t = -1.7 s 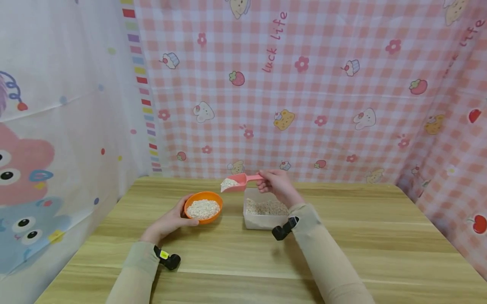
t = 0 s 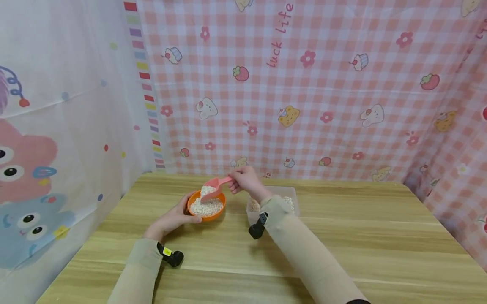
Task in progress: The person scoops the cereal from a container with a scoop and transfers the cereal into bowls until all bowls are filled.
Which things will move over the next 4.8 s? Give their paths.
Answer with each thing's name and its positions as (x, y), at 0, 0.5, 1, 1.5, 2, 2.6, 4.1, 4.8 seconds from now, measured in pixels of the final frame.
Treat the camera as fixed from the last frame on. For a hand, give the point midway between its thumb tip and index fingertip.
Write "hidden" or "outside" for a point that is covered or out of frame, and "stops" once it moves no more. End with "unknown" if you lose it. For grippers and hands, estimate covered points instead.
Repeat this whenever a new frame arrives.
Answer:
pink plastic scoop: (213, 188) (211, 191) (221, 188) (226, 193) (232, 190) (275, 185) (292, 189) (291, 188)
left hand: (201, 202) (201, 201) (201, 201) (201, 201) (202, 202) (202, 202) (215, 170) (260, 188)
right hand: (227, 174) (224, 176) (231, 174) (234, 176) (245, 173) (291, 173) (310, 178) (306, 175)

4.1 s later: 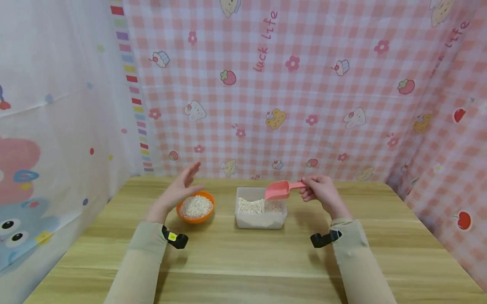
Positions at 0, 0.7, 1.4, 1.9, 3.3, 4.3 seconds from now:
pink plastic scoop: (279, 190) (279, 189) (278, 188) (276, 193) (266, 204) (271, 203)
left hand: (204, 172) (248, 189) (247, 197) (248, 196) unknown
right hand: (297, 179) (293, 176) (286, 172) (275, 176) (275, 195) (283, 193)

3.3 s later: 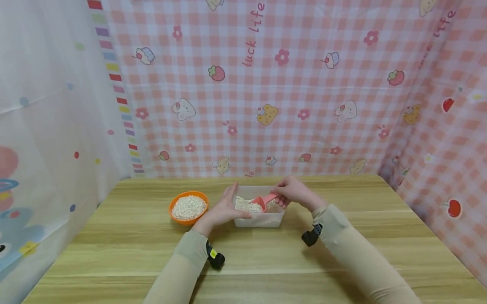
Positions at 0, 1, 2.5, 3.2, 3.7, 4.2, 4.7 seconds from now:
pink plastic scoop: (260, 202) (266, 201) (265, 192) stops
right hand: (269, 192) (277, 190) (282, 183) stops

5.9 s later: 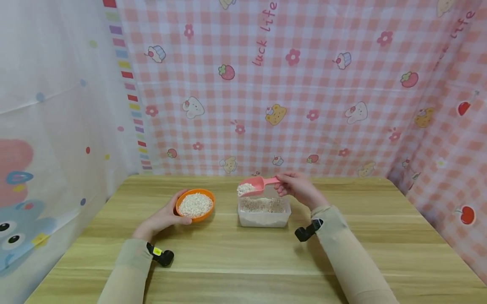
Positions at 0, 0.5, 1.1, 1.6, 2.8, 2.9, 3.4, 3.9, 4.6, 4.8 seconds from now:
pink plastic scoop: (254, 186) (228, 186) (208, 191) (200, 196) (212, 192) (212, 191) (227, 180) (263, 180) (278, 187) (278, 187)
right hand: (271, 176) (248, 175) (226, 177) (215, 183) (226, 177) (227, 176) (246, 168) (283, 172) (295, 178) (295, 178)

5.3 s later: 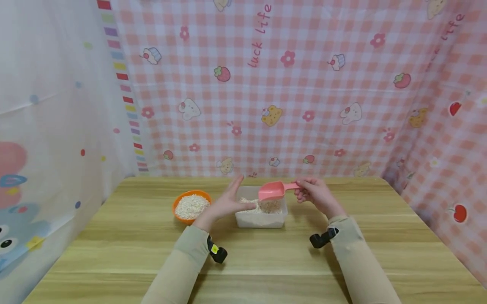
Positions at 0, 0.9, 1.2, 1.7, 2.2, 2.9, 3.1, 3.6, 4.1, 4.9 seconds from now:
pink plastic scoop: (273, 191) (270, 196) (266, 199) (258, 199) (254, 200) (256, 197) (260, 193) (262, 190) stops
right hand: (291, 181) (282, 181) (280, 186) (271, 185) (264, 188) (274, 185) (277, 183) (279, 182) stops

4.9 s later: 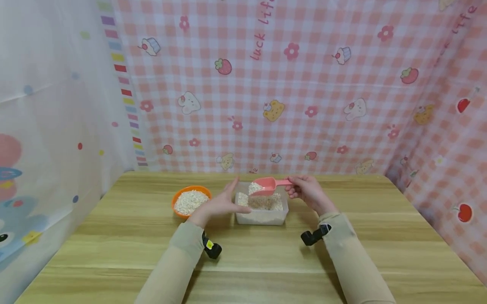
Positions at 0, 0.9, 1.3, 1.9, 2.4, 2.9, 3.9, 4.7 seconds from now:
pink plastic scoop: (266, 186) (266, 187) (266, 186) (266, 187) (258, 184) (233, 175) (195, 183) (191, 190)
left hand: (244, 189) (190, 174) (190, 190) (187, 198) stops
right hand: (283, 178) (284, 177) (284, 177) (283, 178) (275, 175) (252, 165) (215, 169) (203, 172)

